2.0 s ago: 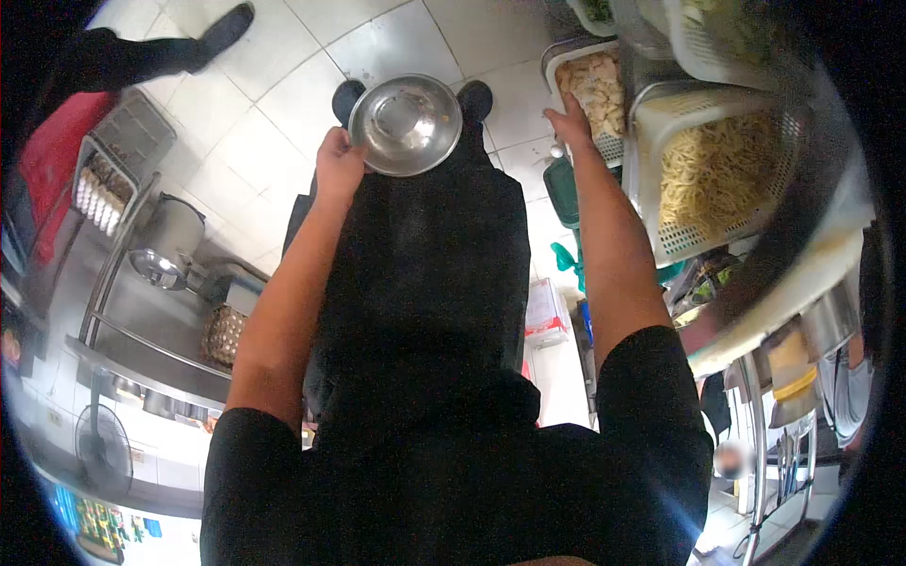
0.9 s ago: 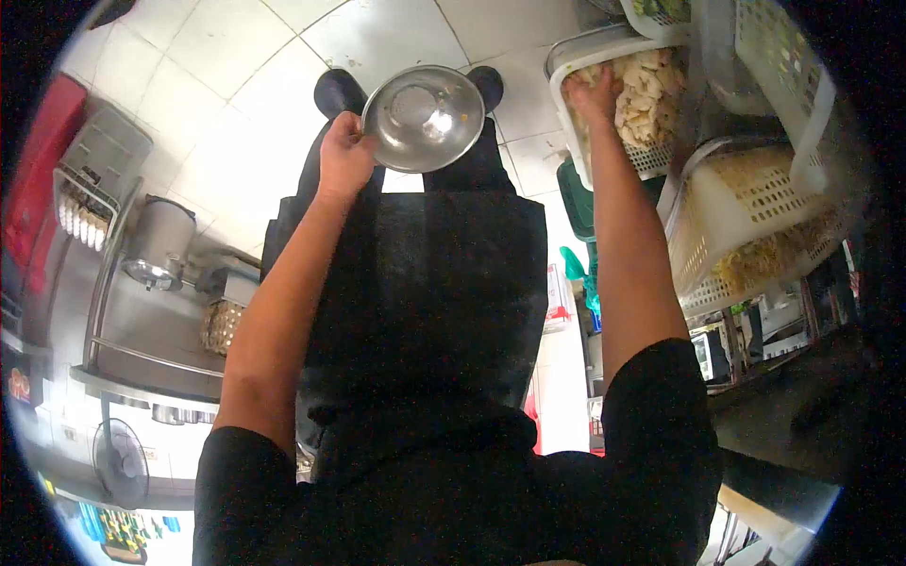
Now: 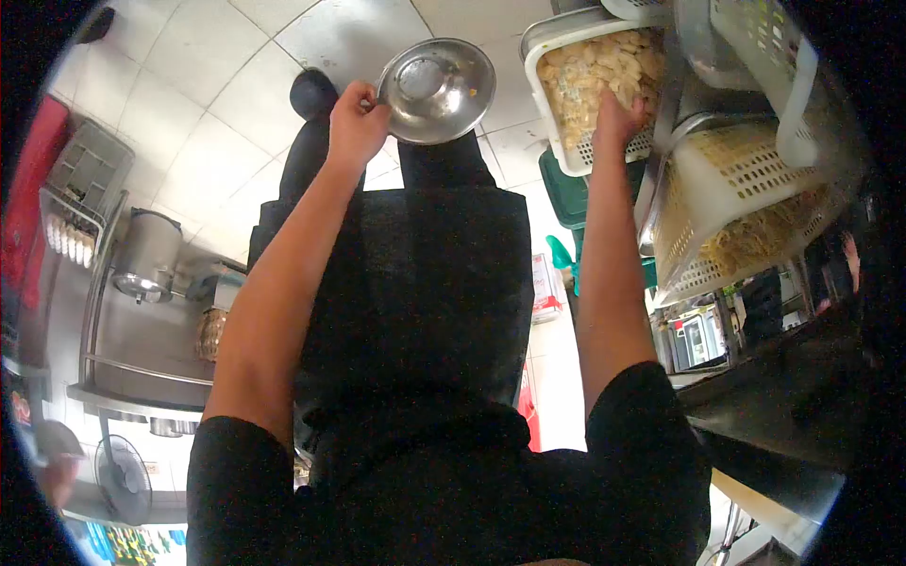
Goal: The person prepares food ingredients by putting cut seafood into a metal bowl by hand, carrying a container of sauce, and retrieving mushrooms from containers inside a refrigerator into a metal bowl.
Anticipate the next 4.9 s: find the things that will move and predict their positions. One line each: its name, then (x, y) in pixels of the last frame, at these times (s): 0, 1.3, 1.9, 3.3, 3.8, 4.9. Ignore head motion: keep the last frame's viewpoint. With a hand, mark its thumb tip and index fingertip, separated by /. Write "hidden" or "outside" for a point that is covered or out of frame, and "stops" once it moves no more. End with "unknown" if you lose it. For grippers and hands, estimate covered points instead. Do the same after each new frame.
metal bowl: (436, 91) (441, 99) (439, 110) (234, 317) hidden hidden
pale cut seafood pieces: (620, 96) (444, 85) (442, 98) (227, 311) hidden hidden
left hand: (383, 108)/(374, 106) (391, 109)/(385, 107) (387, 124)/(382, 120) (196, 323)/(181, 334) unknown
right hand: (605, 87)/(626, 83) (551, 73)/(588, 78) (545, 55)/(583, 60) (337, 502)/(334, 485) unknown

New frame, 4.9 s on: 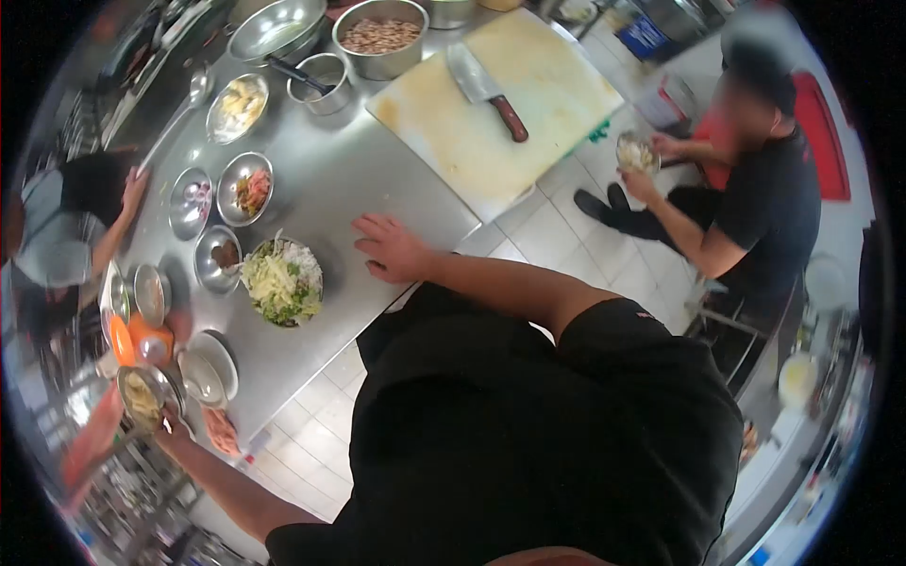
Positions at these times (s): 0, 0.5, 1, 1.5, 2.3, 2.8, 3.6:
metal bowl: (146, 399) (117, 370) (115, 357) (114, 358) (115, 359) (116, 357) (114, 340)
pale cut seafood pieces: (142, 396) (116, 371) (115, 358) (114, 359) (114, 360) (115, 359) (114, 341)
left hand: (161, 407)/(160, 402) (133, 380)/(130, 380) (129, 367)/(128, 365) (123, 374)/(123, 366) (124, 387)/(132, 385) (122, 382)/(129, 378) (132, 365)/(129, 362)
right hand: (374, 265)/(359, 247) (372, 275)/(364, 256) (359, 279)/(348, 259) (357, 279)/(347, 259) (352, 282)/(342, 263) (354, 280)/(343, 260) (359, 278)/(347, 261)

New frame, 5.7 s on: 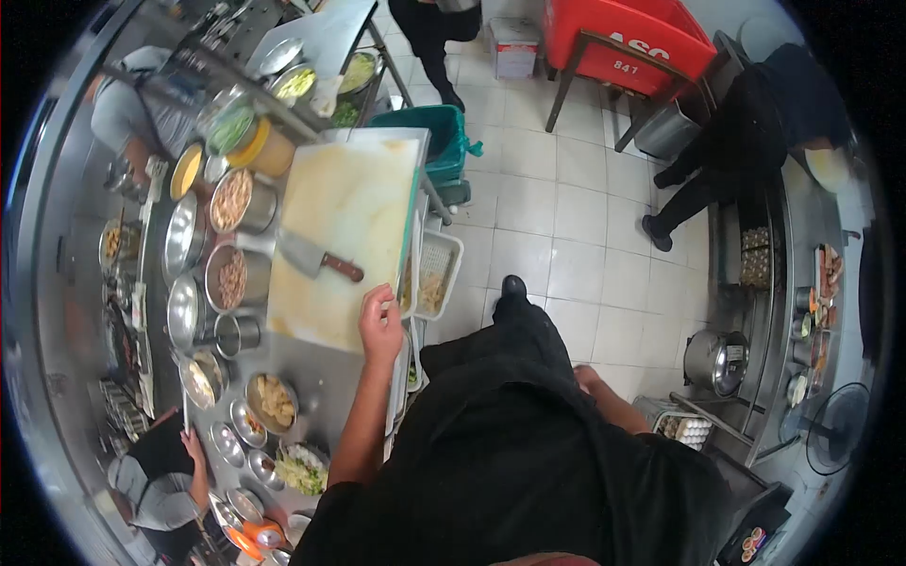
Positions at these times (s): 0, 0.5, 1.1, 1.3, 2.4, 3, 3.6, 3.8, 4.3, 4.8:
left hand: (393, 304)/(390, 289) (440, 172)/(435, 161) (471, 77)/(472, 69) (479, 65)/(479, 62) (419, 10)/(418, 11) outside outside/(364, 1) outside outside outside
right hand: (572, 376)/(572, 375) (625, 225)/(625, 220) (606, 280)/(607, 276) (604, 208)/(605, 209) (539, 58)/(540, 59) outside outside outside outside outside

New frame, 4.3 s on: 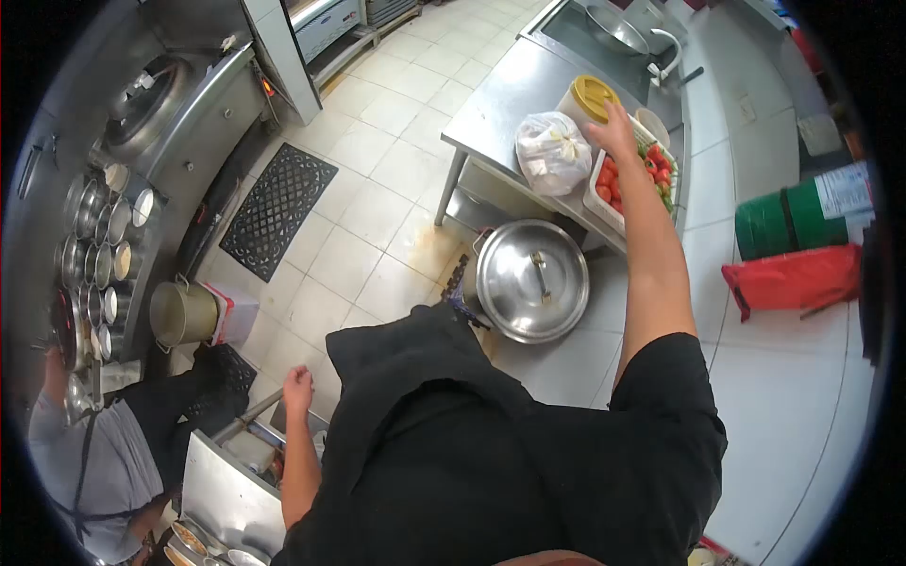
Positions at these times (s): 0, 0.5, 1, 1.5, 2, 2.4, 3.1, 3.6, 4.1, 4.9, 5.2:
translucent plastic sauce container: (582, 108) (563, 91) (362, 102) (252, 433) (301, 546) outside outside outside outside outside outside
yellow container lid: (596, 98) (576, 72) (378, 60) (216, 462) outside outside outside outside outside outside outside
left hand: (308, 372)/(306, 367) (325, 360)/(323, 357) (289, 287)/(285, 272) (260, 488)/(246, 450) outside outside outside outside outside outside outside
right hand: (590, 124)/(606, 100) (568, 87)/(574, 62) (376, 85)/(369, 46) (246, 484)/(202, 445) outside outside outside outside outside outside outside

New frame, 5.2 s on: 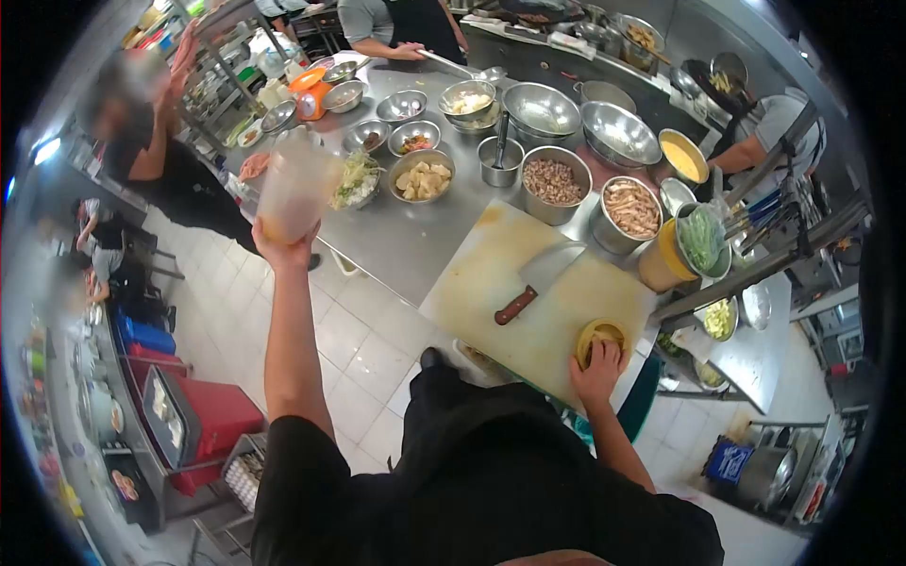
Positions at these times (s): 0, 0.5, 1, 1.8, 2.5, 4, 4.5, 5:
translucent plastic sauce container: (296, 188) (310, 112) (321, 101) (322, 103) (319, 94) (430, 196) (504, 297) (579, 369)
yellow container lid: (603, 344) (589, 336) (588, 330) (590, 331) (589, 330) (573, 288) (554, 299) (636, 423)
left hand: (257, 219)/(279, 197) (273, 122)/(295, 112) (289, 101)/(307, 98) (292, 100)/(308, 98) (287, 92)/(301, 90) (383, 188)/(421, 185) (485, 274)/(518, 275) (574, 337)/(597, 354)
right hand: (576, 358)/(597, 340) (565, 337)/(590, 329) (566, 330)/(589, 322) (567, 331)/(590, 323) (567, 329)/(590, 322) (543, 304)/(569, 291) (503, 335)/(536, 299) (584, 436)/(643, 416)

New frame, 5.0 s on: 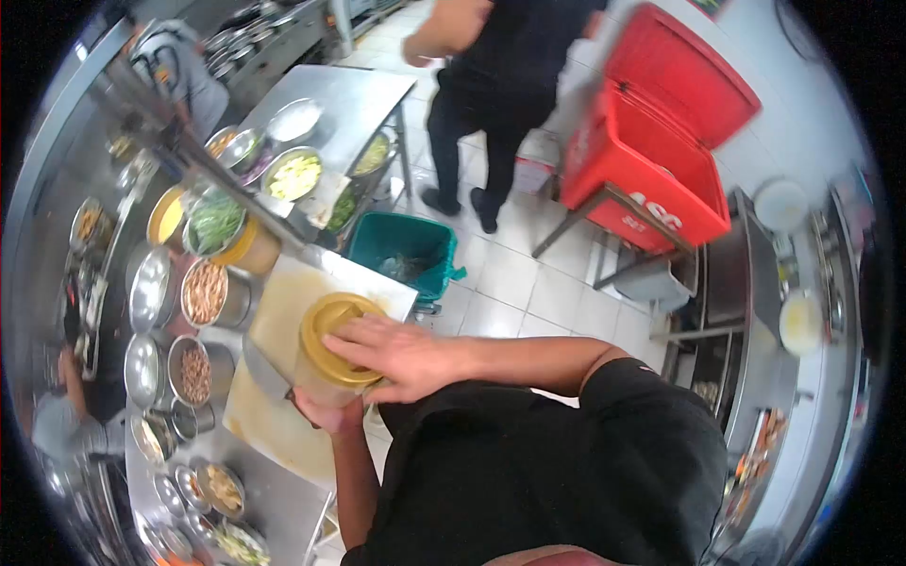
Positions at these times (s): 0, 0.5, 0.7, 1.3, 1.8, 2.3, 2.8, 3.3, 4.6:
translucent plastic sauce container: (331, 368) (465, 305) (492, 264) (551, 155) (553, 104) (512, 55) outside outside outside
yellow container lid: (344, 337) (512, 290) (542, 249) (590, 138) (574, 97) (529, 47) outside outside outside
left hand: (298, 385)/(316, 349) (426, 311)/(444, 295) (461, 269)/(475, 256) (541, 158)/(525, 147) (496, 110)/(486, 102) (459, 83)/(452, 84) (411, 78)/(404, 84) (376, 63)/(371, 69) (363, 4)/(364, 7)
right hand: (365, 394)/(332, 334) (506, 319)/(514, 270) (539, 274)/(540, 250) (584, 154)/(588, 138) (562, 100)/(572, 93) (520, 49)/(527, 44) outside outside outside

